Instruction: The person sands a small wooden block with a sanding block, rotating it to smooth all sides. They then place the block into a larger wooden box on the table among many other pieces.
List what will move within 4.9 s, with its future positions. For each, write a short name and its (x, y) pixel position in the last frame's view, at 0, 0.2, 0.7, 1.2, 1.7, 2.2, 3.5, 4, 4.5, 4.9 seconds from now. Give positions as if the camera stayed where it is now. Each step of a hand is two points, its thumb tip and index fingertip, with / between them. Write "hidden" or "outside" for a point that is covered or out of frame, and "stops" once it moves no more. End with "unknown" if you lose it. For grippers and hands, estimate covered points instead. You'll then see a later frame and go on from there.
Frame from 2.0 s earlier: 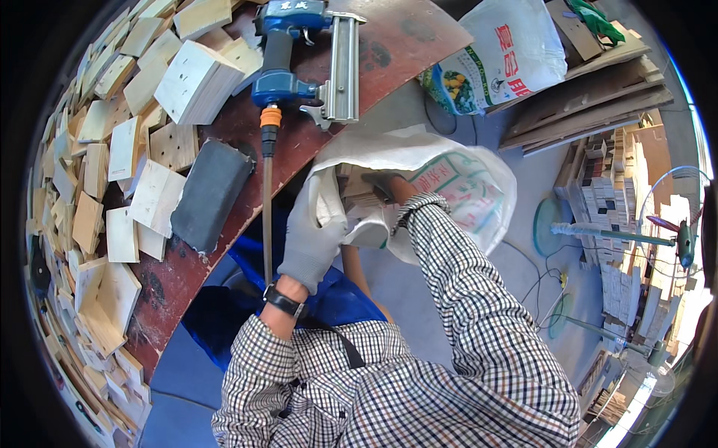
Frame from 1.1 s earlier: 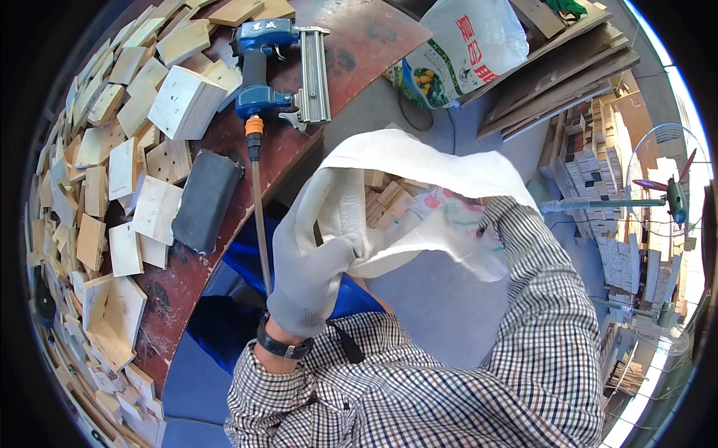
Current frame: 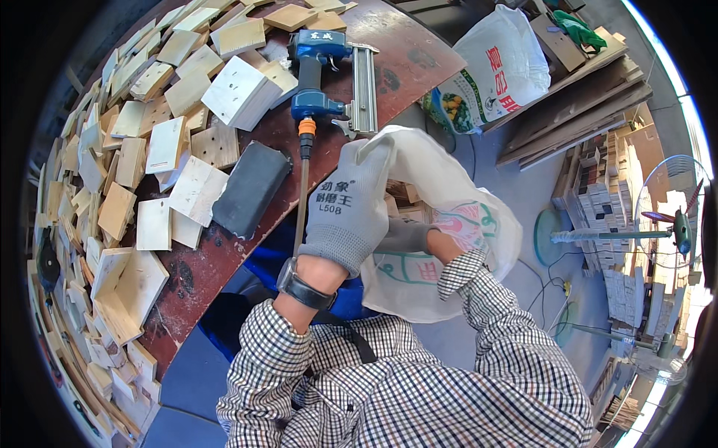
white woven sack: (440, 230) (427, 235) (467, 187) (392, 209) stops
square plywood block stack: hidden hidden (144, 351) (144, 351) (150, 342) (157, 338) (139, 351) (140, 344) (122, 327) (130, 312)
left hand: (381, 193)/(391, 146) (358, 209)/(369, 172) (406, 247)/(406, 212) (194, 377)/(176, 378) (176, 337)/(153, 346) (170, 371)/(153, 368) (164, 357)/(123, 346) (162, 355)/(126, 331) (138, 337)/(108, 306) (147, 322)/(116, 282)
right hand: (379, 238)/(381, 221) (407, 193)/(408, 181) (445, 167)/(452, 156) (339, 266)/(323, 251) (220, 321)/(193, 306) (214, 312)/(187, 300) (240, 285)/(213, 280) (208, 289)/(188, 284) (201, 283)/(182, 278) (201, 282)/(183, 278)

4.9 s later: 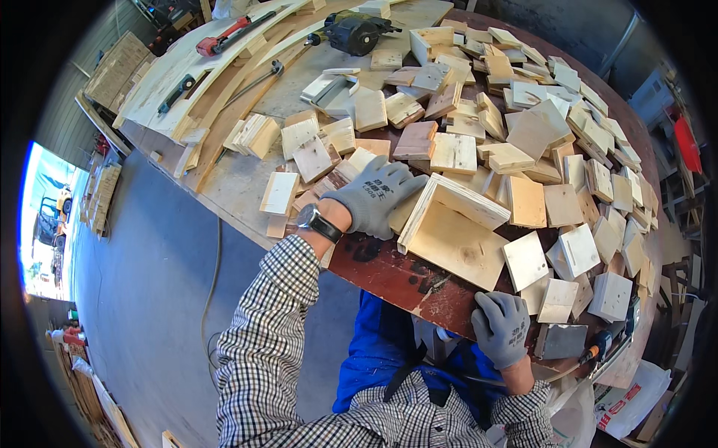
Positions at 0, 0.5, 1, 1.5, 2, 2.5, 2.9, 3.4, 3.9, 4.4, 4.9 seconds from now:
square plywood block stack: (402, 213) (379, 173) (416, 218) (491, 324) (492, 331) (458, 331) (371, 261) (367, 227) stops
air hose with orange connector: (559, 379) (559, 379) (559, 379) (559, 379) (559, 379) (559, 379) (559, 379) (559, 379) (527, 371) (524, 373) (548, 375)
left hand: (390, 232)/(420, 180) (389, 214)/(377, 141) (418, 265)/(410, 166) (482, 339)/(507, 279) (482, 349)/(506, 305) (453, 339)/(465, 290) (368, 281)/(363, 220) (352, 256)/(349, 212) (378, 290)/(370, 253) (370, 295)/(359, 257) (369, 194)/(351, 161)
right hand: (479, 312)/(480, 296) (475, 311)/(479, 294) (472, 314)/(477, 297) (475, 345)/(480, 274) (482, 348)/(479, 288) (470, 330)/(462, 295) (476, 313)/(484, 287) (539, 388)/(538, 379) (516, 352)/(505, 355) (521, 371)/(508, 378) (492, 317)/(497, 300)

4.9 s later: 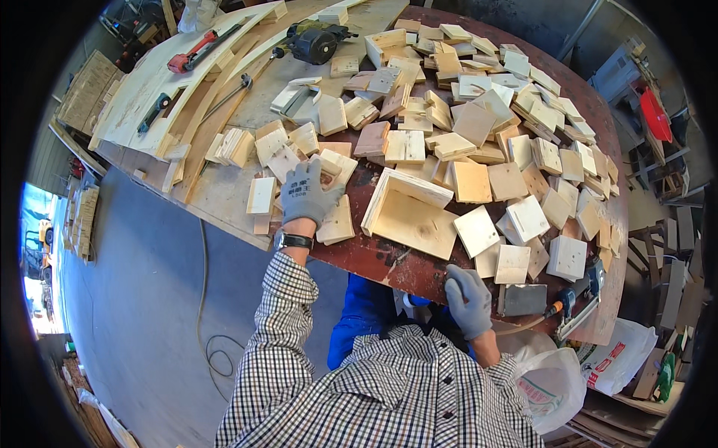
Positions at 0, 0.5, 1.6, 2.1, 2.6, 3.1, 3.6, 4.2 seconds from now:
pale square plywood piece: (338, 167) (338, 167) (326, 125) (340, 158) (412, 142) (407, 156) (416, 144) (439, 258)
tan square plywood piece: hidden hidden hidden hidden hidden hidden (405, 148) (439, 253)
left hand: (336, 189)/(319, 162) (278, 180)/(267, 154) (326, 152)/(323, 114) (327, 182)/(337, 135) (394, 162)/(415, 120) (389, 178)/(406, 128) (403, 193)/(402, 89) (438, 308)/(425, 194)
right hand: (453, 283)/(455, 269) (442, 278)/(444, 266) (440, 278)/(442, 266) (438, 277)/(441, 265) (436, 277)/(440, 265) (437, 276)/(438, 266) (445, 274)/(459, 243) (436, 293)/(453, 226)

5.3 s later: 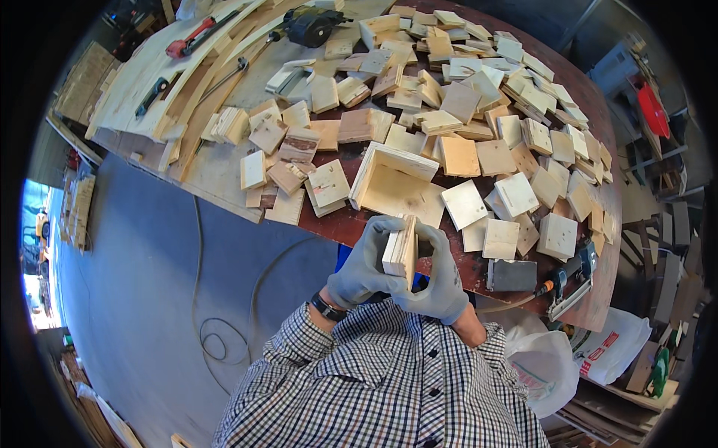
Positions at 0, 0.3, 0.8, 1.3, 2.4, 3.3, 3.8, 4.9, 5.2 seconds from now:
square plywood block stack: (326, 187) (326, 187) (326, 187) (326, 187) (326, 187) (325, 176) (322, 192) (330, 188) (313, 226)
pale square plywood piece: (394, 249) (385, 249) (369, 271) (343, 216) (367, 274) (433, 251) (422, 246) stops
tan square plywood piece: (408, 251) (400, 254) (398, 247) (382, 188) stops
left hand: (401, 290)/(401, 219) (378, 253)/(387, 198) (376, 250)/(391, 228) (354, 219)/(348, 183) (381, 268)/(384, 238) (333, 196)/(320, 146) (403, 247)/(423, 208) (333, 208)/(328, 161) (337, 259)/(293, 191)
right hand: (392, 288)/(418, 225) (388, 286)/(416, 225) (403, 281)/(415, 220) (390, 216)/(392, 185) (382, 312)/(381, 246) (425, 277)/(448, 232) (432, 261)/(454, 223) (429, 260)/(441, 235) (401, 272)/(409, 224)

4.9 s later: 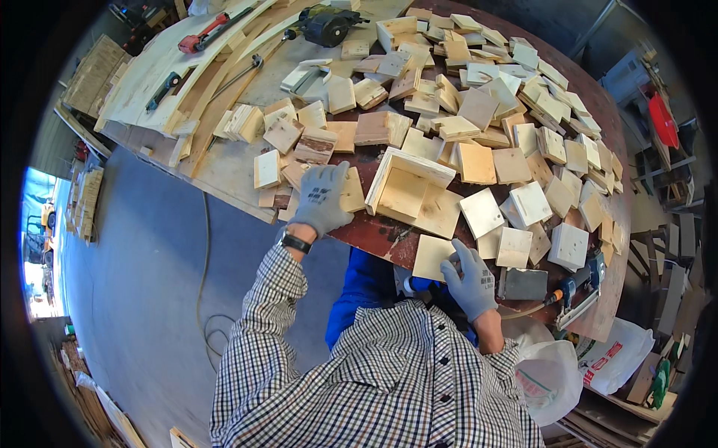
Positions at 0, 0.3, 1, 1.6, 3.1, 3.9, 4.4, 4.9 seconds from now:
square plywood block stack: (347, 190) (331, 230) (421, 280) (278, 174) (203, 165) (284, 125) (274, 121) (338, 220)
plywood square with bark-marked edge: (283, 133) (283, 133) (283, 133) (283, 133) (283, 133) (283, 123) (284, 117) (366, 217)
left hand: (349, 211)/(346, 164) (354, 263)/(311, 194) (420, 291)/(420, 243) (286, 194)/(260, 150) (221, 182)/(190, 150) (293, 141)/(273, 107) (287, 141)/(264, 108) (355, 272)/(348, 184)
right hand: (443, 267)/(456, 242) (418, 278)/(426, 231) (422, 299)/(402, 251) (470, 273)/(468, 249) (484, 272)/(475, 256) (485, 280)/(480, 262) (471, 277)/(467, 258) (368, 261)/(379, 206)

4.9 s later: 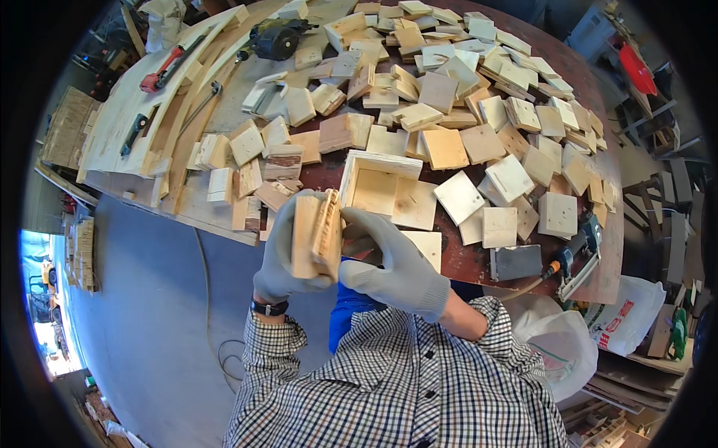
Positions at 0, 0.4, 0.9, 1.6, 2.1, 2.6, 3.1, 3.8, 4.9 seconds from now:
square plywood block stack: (305, 236) (279, 224) (230, 172) (245, 179) (242, 179) stops
plywood square with bark-marked edge: (328, 230) (370, 254) (422, 218) (386, 194) (398, 209) (379, 200) (377, 186) (370, 190) (398, 199)
open wooden corner box: (386, 190) (386, 190) (386, 190) (386, 190) (386, 190) (379, 186) (382, 185) (378, 186) (405, 196)
left hand: (333, 284)/(313, 197) (310, 263)/(271, 191) (235, 191)/(216, 155) (245, 197)/(236, 161) (270, 202)/(251, 169) (386, 230)/(358, 196) (368, 217)/(330, 180) (362, 213)/(344, 188) (252, 167)/(241, 133)
right hand: (340, 273)/(345, 213) (394, 252)/(386, 241) (447, 224)/(440, 210) (406, 210)/(405, 191) (417, 190)/(419, 172) (400, 186)/(416, 155) (383, 217)/(394, 176) (380, 215)/(395, 184) (440, 252)/(456, 213)

